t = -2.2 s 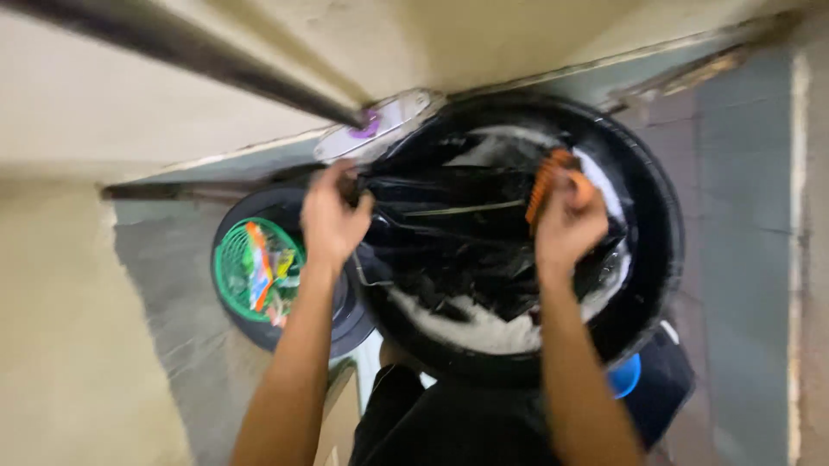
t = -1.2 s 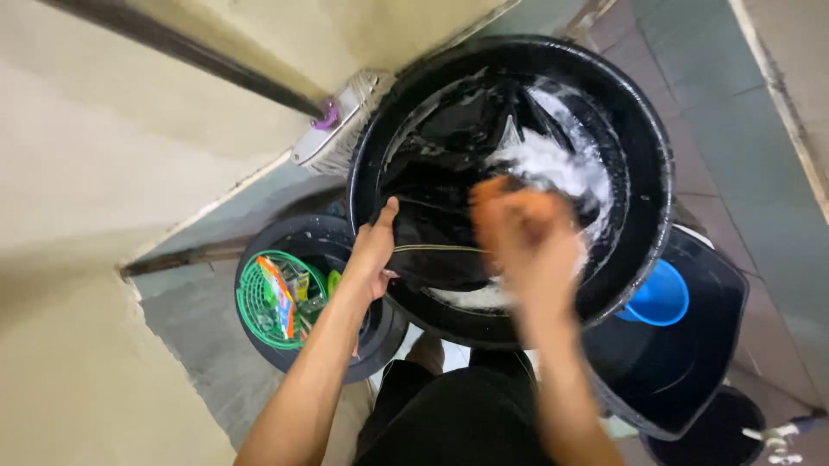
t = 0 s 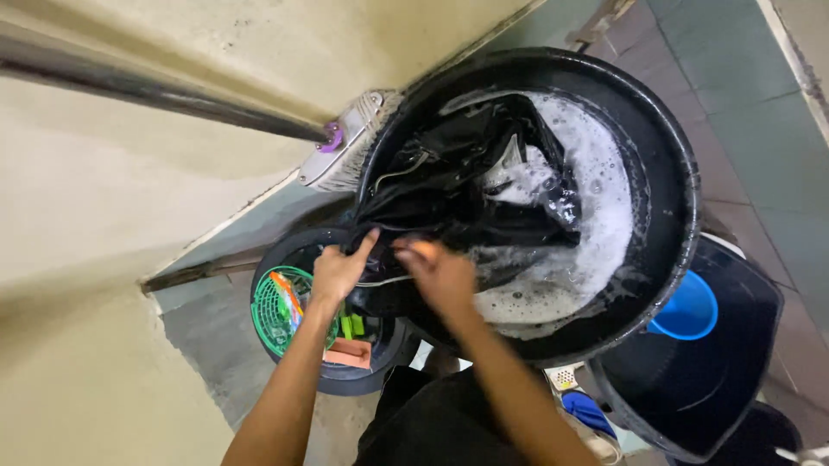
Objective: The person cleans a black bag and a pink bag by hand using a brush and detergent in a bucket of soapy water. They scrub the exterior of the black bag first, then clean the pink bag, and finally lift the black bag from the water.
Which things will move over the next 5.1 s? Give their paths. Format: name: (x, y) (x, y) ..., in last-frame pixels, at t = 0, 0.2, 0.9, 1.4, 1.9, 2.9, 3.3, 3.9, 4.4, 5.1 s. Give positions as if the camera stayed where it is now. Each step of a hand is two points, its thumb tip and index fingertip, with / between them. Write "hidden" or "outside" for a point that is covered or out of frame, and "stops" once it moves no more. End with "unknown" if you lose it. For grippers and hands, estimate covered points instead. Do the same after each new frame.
black backpack with pink striped lining: (453, 201) (457, 197) (517, 194) (514, 201) (507, 203) (483, 238) (498, 209) (489, 204) (519, 194) (536, 192)
orange scrub brush: (418, 249) (531, 235) (546, 185) (523, 234) (563, 222) (677, 188) (692, 196) (607, 232) (558, 253) (552, 156)
left hand: (375, 238)/(359, 253) (388, 251)/(353, 224) (444, 234)/(439, 184) (511, 250)/(499, 235) (490, 253)/(482, 243) (425, 255)/(421, 249) (514, 205)/(498, 182) (477, 265)/(457, 261) (496, 218)/(484, 191) (516, 212)/(497, 169)
right hand: (413, 256)/(425, 253) (505, 238)/(522, 244) (530, 201)/(550, 191) (509, 242)/(523, 215) (496, 254)/(501, 241) (568, 202)/(590, 193) (585, 205)/(589, 204) (493, 260)/(479, 250) (525, 244)/(514, 237) (546, 155)/(557, 135)

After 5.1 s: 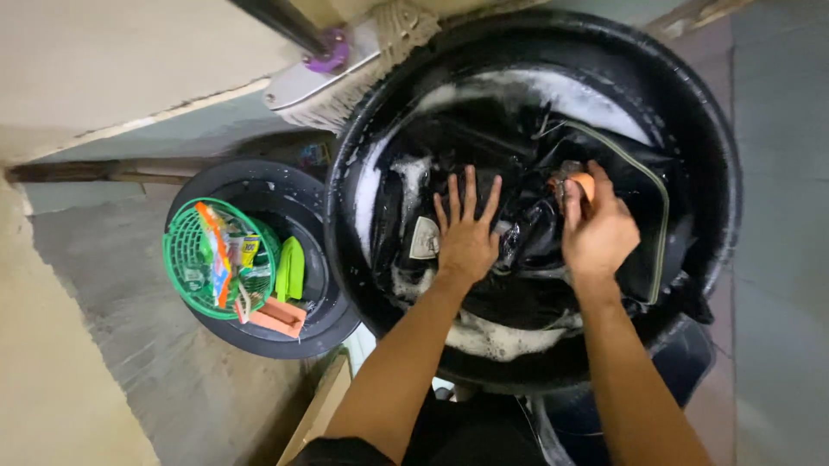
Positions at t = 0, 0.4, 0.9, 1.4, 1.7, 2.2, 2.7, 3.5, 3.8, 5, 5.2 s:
black backpack with pink striped lining: (531, 220) (534, 212) (545, 220) (541, 224) (543, 226) (518, 226) (508, 225) (497, 227) (482, 231) (501, 228) (512, 223)
orange scrub brush: (574, 189) (572, 202) (511, 253) hidden hidden hidden hidden hidden hidden hidden hidden
left hand: (497, 232)/(499, 175) (499, 221)/(499, 171) (502, 221)/(491, 187) (421, 196)/(381, 166) (398, 209)/(384, 186) (389, 210)/(385, 199) (379, 212)/(382, 208) (365, 219)/(371, 213) (347, 215)/(351, 201) (443, 248)/(448, 216) (444, 259)/(451, 221)
right hand: (567, 185)/(590, 166) (545, 206)/(580, 178) (503, 261)/(502, 245) (459, 223)/(463, 225) (468, 211)/(471, 211) (446, 226)/(452, 222) (438, 242)/(444, 234) (435, 211)/(441, 206) (446, 269)/(449, 264) (437, 261)/(439, 248) (435, 225)/(440, 212)

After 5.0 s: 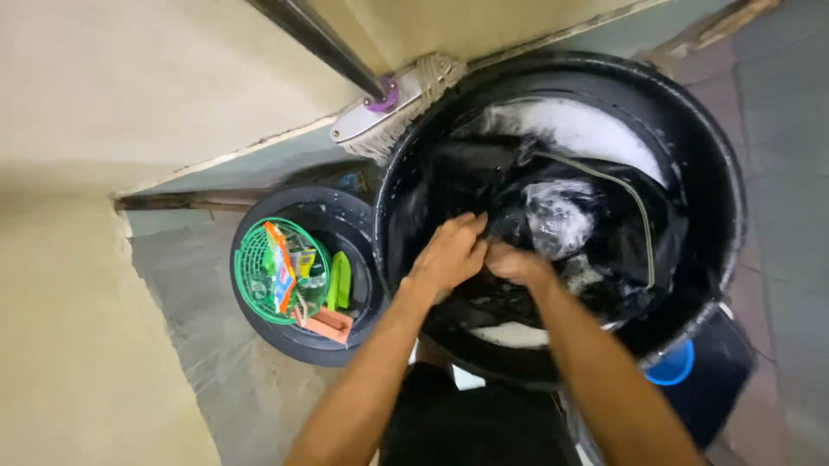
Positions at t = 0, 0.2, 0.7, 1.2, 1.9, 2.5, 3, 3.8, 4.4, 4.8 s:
black backpack with pink striped lining: (538, 227) (548, 220) (546, 221) (537, 236) (536, 216) (535, 237) (550, 257) (537, 245) (543, 237) (547, 244)
orange scrub brush: hidden hidden hidden hidden hidden (687, 327) (608, 332) (548, 288) (552, 299) (568, 318)
left hand: (487, 243)/(489, 214) (489, 252)/(493, 219) (481, 262)/(491, 244) (468, 256)/(478, 232) (465, 235)/(472, 218) (524, 312)/(515, 291) (532, 309)/(533, 301) (540, 249)/(526, 252) (516, 207)/(521, 205) (527, 169)/(498, 127)
right hand: (477, 263)/(478, 251) (474, 229)/(478, 217) (476, 255)/(480, 246) (479, 267)/(479, 261) (471, 246)/(474, 235) (633, 332)/(670, 313) (570, 363)/(580, 341) (517, 320)/(529, 315) (523, 328)/(537, 320) (537, 348)/(553, 331)

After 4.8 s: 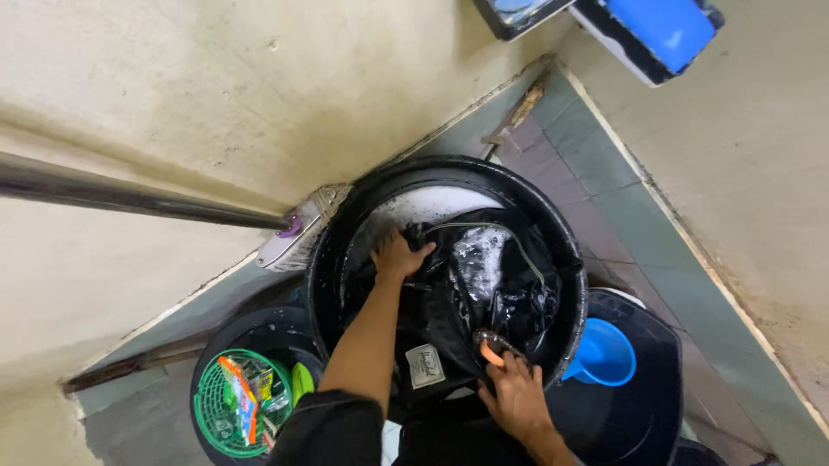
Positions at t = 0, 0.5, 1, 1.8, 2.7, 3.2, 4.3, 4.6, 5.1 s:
black backpack with pink striped lining: (460, 298) (436, 316) (416, 356) (400, 363) (410, 329) (445, 306) (439, 300) (439, 309) (388, 310)
orange scrub brush: (496, 352) (459, 240) (434, 257) (423, 266) (536, 296) (544, 339) (535, 340) (542, 321) hidden
left hand: (426, 244)/(394, 221) (405, 278)/(404, 262) (402, 327)/(393, 298) (397, 349)/(389, 327) (488, 306)/(478, 330) (430, 298)/(451, 299) (390, 317)/(358, 314) (368, 330)/(355, 323) (351, 330)/(336, 318)
right hand: (480, 388)/(489, 368) (431, 275)/(444, 250) (406, 296)/(413, 277) (412, 306)/(413, 289) (512, 316)/(524, 311) (520, 346)/(527, 347) (514, 354)/(558, 326) (530, 330)/(556, 305) (437, 303)/(453, 268)

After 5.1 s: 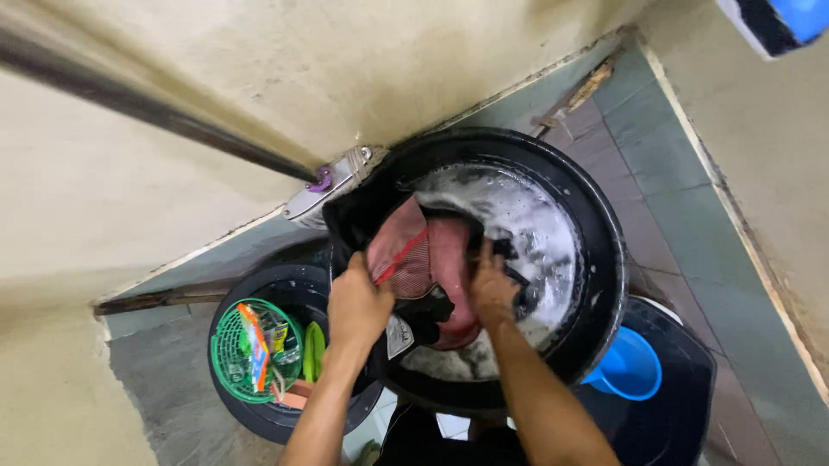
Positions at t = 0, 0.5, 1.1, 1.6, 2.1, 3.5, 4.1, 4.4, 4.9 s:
black backpack with pink striped lining: (421, 265) (448, 252) (443, 245) (425, 240) (424, 276) (433, 273) (456, 280) (453, 267) (475, 260)
orange scrub brush: hidden hidden (508, 254) (411, 263) hidden hidden hidden hidden hidden
left hand: (384, 275)/(370, 261) (429, 245)/(414, 223) (389, 273)/(399, 251) (347, 283)/(344, 276) (353, 286)/(346, 301) (465, 330)/(453, 283) (448, 309)/(446, 280) (358, 287)/(338, 288) (395, 275)/(368, 271)
right hand: (470, 269)/(492, 235) (511, 240)/(534, 231) (496, 268)/(508, 245) (406, 278)/(409, 275) (424, 301)/(429, 299) (466, 274)/(467, 272) (409, 292)/(416, 288) (382, 253)/(392, 251) (401, 272)/(412, 268)

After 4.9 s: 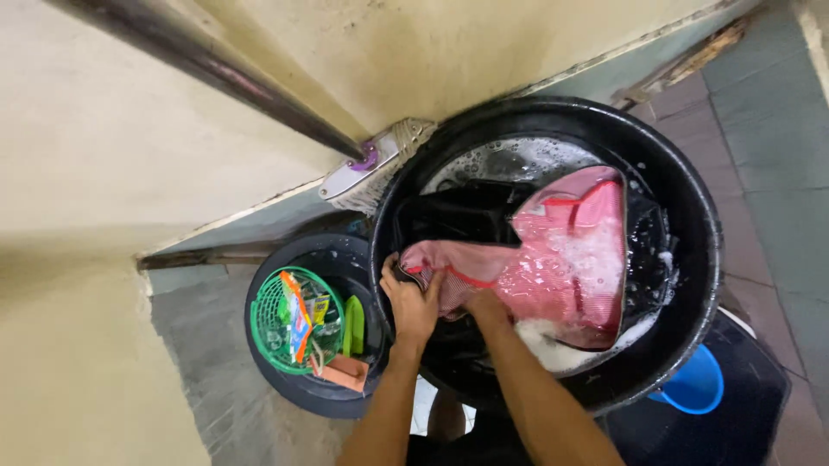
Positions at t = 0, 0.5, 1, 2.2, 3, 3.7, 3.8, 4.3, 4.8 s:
black backpack with pink striped lining: (531, 265) (505, 267) (486, 256) (485, 269) (499, 246) (508, 257) (505, 238) (504, 242) (512, 232)
orange scrub brush: hidden (534, 237) (468, 270) (529, 199) (526, 253) (594, 261) (554, 261) (605, 199) (543, 192)
left hand: (439, 272)/(409, 263) (410, 283)/(392, 284) (401, 279)/(387, 266) (397, 282)/(388, 274) (403, 277)/(397, 275) (526, 260)/(550, 200) (523, 268)/(550, 210) (513, 253)/(536, 210) (518, 255)/(529, 212)
right hand: (445, 268)/(456, 264) (500, 231)/(519, 227) (498, 240)/(519, 235) (510, 223)/(524, 217) (506, 275)/(518, 255) (560, 269)/(578, 267) (554, 270)/(573, 261) (574, 198)/(590, 192) (561, 196)/(576, 189)

